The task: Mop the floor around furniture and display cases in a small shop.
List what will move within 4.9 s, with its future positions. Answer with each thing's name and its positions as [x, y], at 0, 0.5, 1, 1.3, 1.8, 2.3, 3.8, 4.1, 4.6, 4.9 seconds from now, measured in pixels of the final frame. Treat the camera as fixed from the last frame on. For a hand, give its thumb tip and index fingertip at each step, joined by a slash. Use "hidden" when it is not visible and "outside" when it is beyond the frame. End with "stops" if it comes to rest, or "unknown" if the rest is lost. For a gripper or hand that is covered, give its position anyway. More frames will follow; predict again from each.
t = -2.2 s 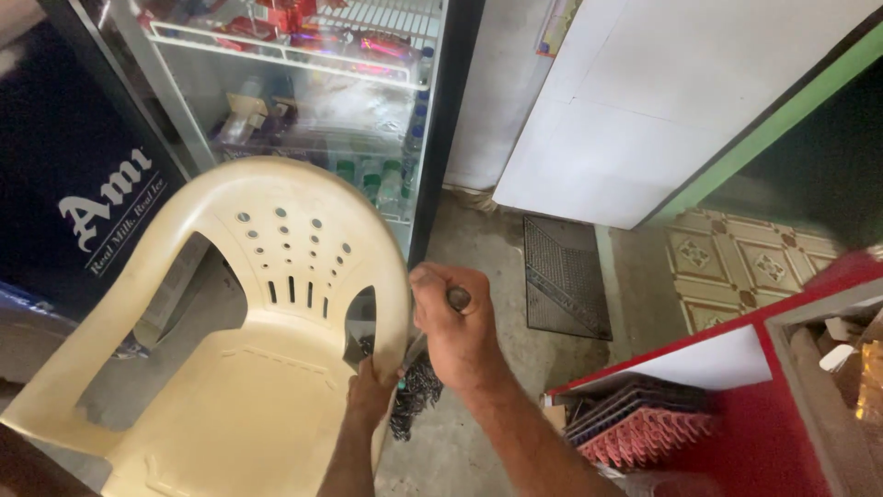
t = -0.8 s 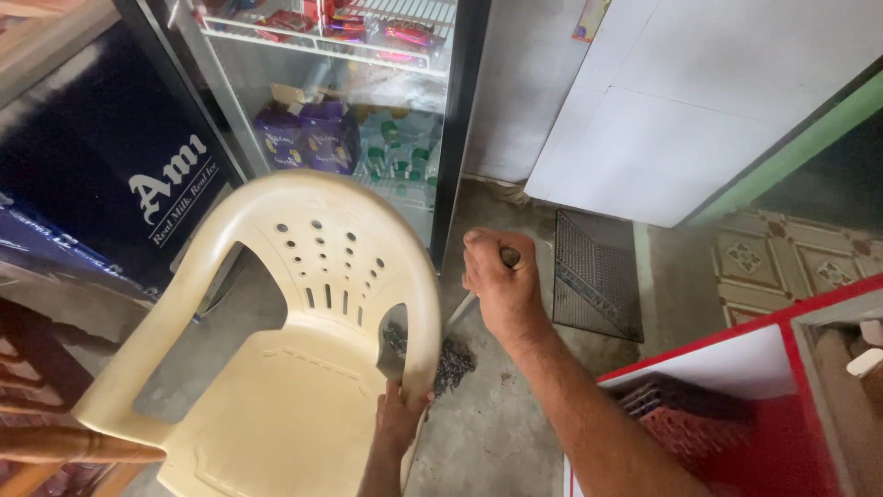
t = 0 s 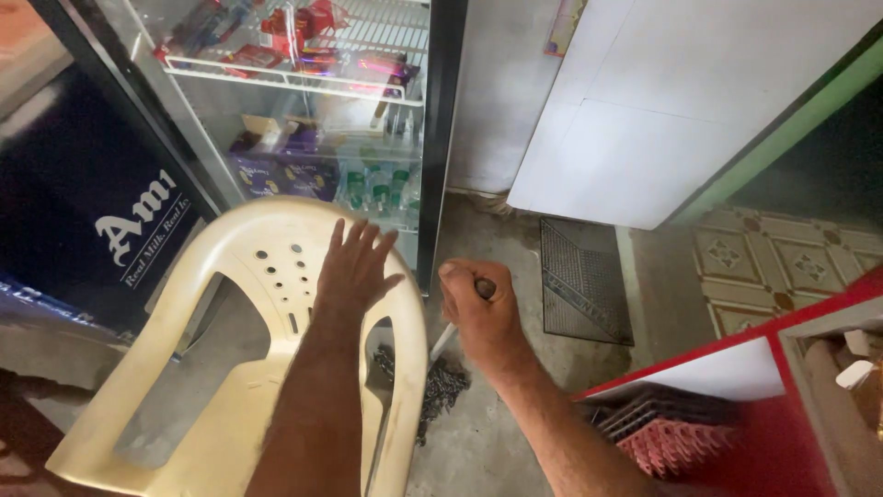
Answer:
string mop with metal handle: [444, 340] [447, 324] [455, 324] [463, 332] [461, 395] outside outside outside outside outside
left hand: [402, 271]/[389, 222] [401, 313]/[404, 258] [424, 336]/[421, 287] [399, 303]/[391, 253] [336, 339]/[320, 291] [307, 432]/[290, 380] outside outside outside outside
right hand: [447, 269]/[467, 306] [449, 253]/[471, 288] [473, 247]/[491, 287] [484, 250]/[504, 289] [494, 297]/[509, 343] [479, 417]/[488, 471] outside outside outside outside

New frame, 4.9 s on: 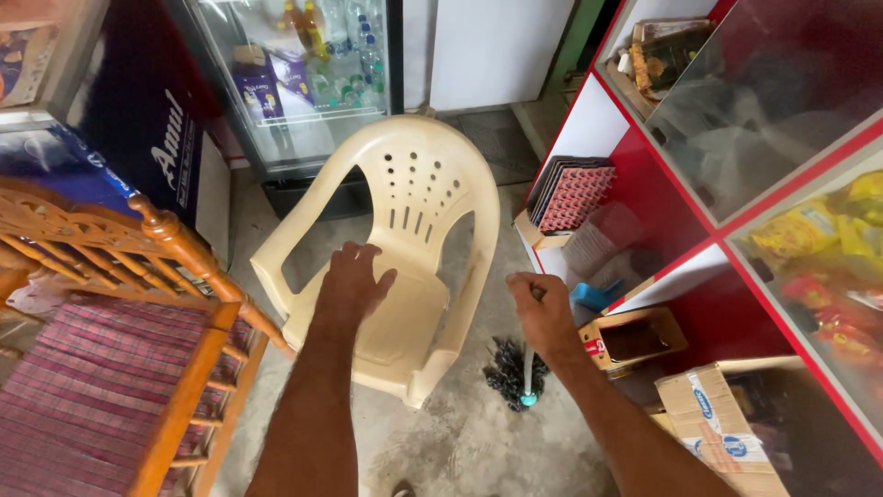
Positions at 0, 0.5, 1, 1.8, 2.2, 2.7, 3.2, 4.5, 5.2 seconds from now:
string mop with metal handle: [527, 367] [496, 403] [497, 433] [315, 431] [263, 409] [259, 385] [108, 223] [169, 366] outside
wooden armchair with plaid cushion: [103, 359] [103, 359] [103, 359] [103, 359] [103, 359] [90, 370] [91, 344] [120, 344] [62, 391]
left hand: [394, 276]/[377, 251] [382, 290]/[363, 267] [366, 312]/[343, 287] [261, 277]/[240, 254] [225, 241]/[206, 213] [216, 237]/[211, 215] [147, 240]/[145, 224] [94, 213]/[65, 203] outside
right hand: [511, 279]/[521, 305] [447, 296]/[462, 320] [422, 324]/[438, 349] [229, 279]/[233, 294] [171, 246]/[193, 275] [148, 238]/[166, 232] [94, 216]/[99, 178] [57, 196]/[96, 199] outside

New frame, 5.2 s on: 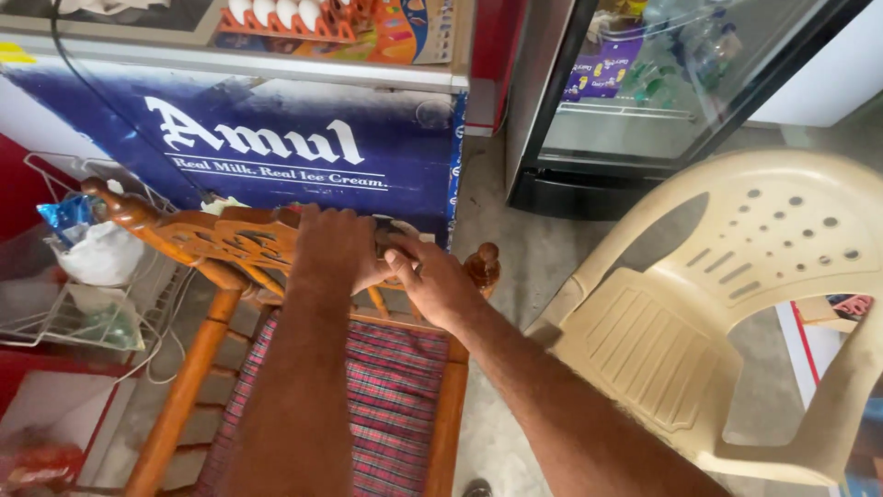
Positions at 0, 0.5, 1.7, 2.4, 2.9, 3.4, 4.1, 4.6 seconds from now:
string mop with metal handle: [410, 265] [457, 305] outside outside outside outside outside outside
left hand: [399, 260]/[363, 248] [440, 292]/[434, 247] [717, 458]/[721, 426] outside outside outside outside outside
right hand: [386, 256]/[384, 239] [443, 294]/[436, 282] outside outside outside outside outside outside

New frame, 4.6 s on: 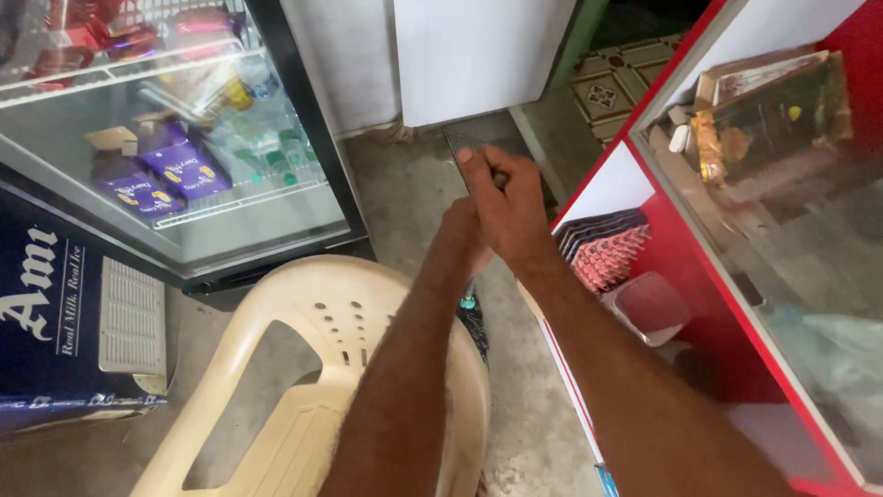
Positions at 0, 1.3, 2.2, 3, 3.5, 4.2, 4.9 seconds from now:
string mop with metal handle: [470, 293] [128, 269] [197, 182] [105, 307] [120, 280] [61, 316] outside
left hand: [509, 225]/[501, 216] [268, 214]/[261, 233] [256, 175]/[273, 169] [242, 218]/[249, 235] [202, 201]/[204, 173] [203, 228]/[210, 227] [84, 278]/[99, 279]
right hand: [466, 160]/[476, 200] [206, 155]/[211, 185] [114, 114]/[136, 149] [35, 131]/[49, 166] [13, 125]/[38, 165] outside outside

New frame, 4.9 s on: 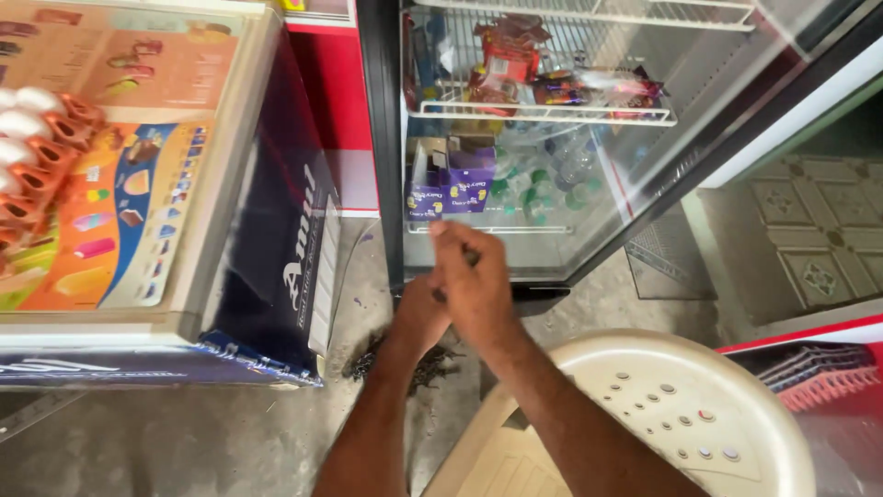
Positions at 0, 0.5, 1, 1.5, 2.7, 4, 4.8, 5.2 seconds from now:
string mop with metal handle: [400, 352] [332, 399] [302, 468] [274, 450] [257, 441] [292, 425] [294, 424] [229, 431]
left hand: [466, 294]/[457, 292] [427, 333]/[421, 331] [347, 369]/[370, 363] [344, 371]/[365, 373] [370, 417]/[370, 392] [391, 401]/[399, 385] [392, 380]/[392, 361] [333, 365]/[348, 350]
right hand: [445, 226]/[430, 244] [368, 293]/[367, 324] outside/[272, 490] [185, 487]/outside [252, 480]/[269, 478] [301, 477]/[308, 471] [267, 478]/[289, 466] [189, 407]/[216, 431]

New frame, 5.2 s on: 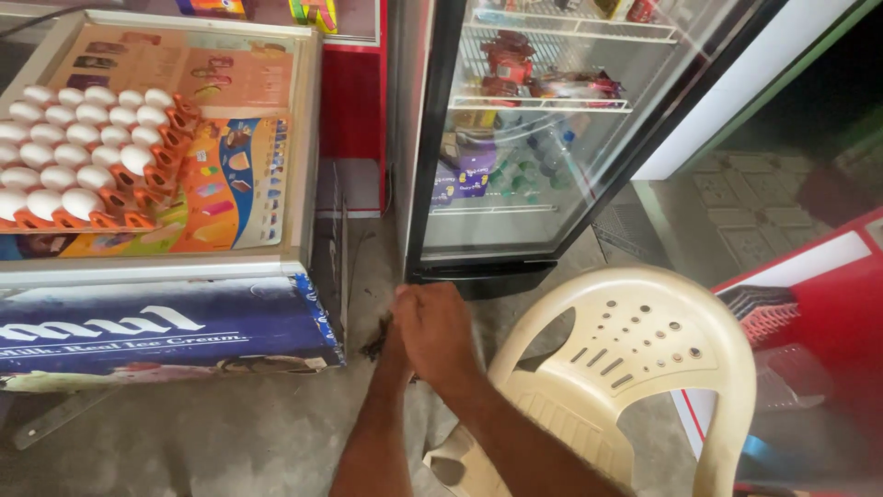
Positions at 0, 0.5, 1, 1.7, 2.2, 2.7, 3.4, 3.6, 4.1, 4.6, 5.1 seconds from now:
string mop with metal handle: [378, 342] [378, 308] [372, 289] [387, 221] [378, 231] [378, 207] [372, 257] [377, 242] [371, 198] [369, 270] [373, 342]
left hand: [429, 307]/[435, 298] [437, 292]/[433, 294] [428, 248]/[423, 255] [441, 216]/[433, 232] [405, 232]/[416, 244] [428, 236]/[421, 227] [422, 229]/[426, 237] [428, 220]/[429, 234] [415, 211]/[404, 216] [422, 222]/[417, 234] [435, 292]/[428, 304]
right hand: [399, 291]/[404, 316] [411, 253]/[402, 264] [399, 209]/[413, 236] [423, 188]/[432, 215] [385, 192]/[401, 215] [401, 219]/[405, 231] [435, 150]/[446, 182] [443, 152]/[450, 174] [399, 186]/[413, 209] [398, 131]/[412, 160] [403, 221]/[414, 246]

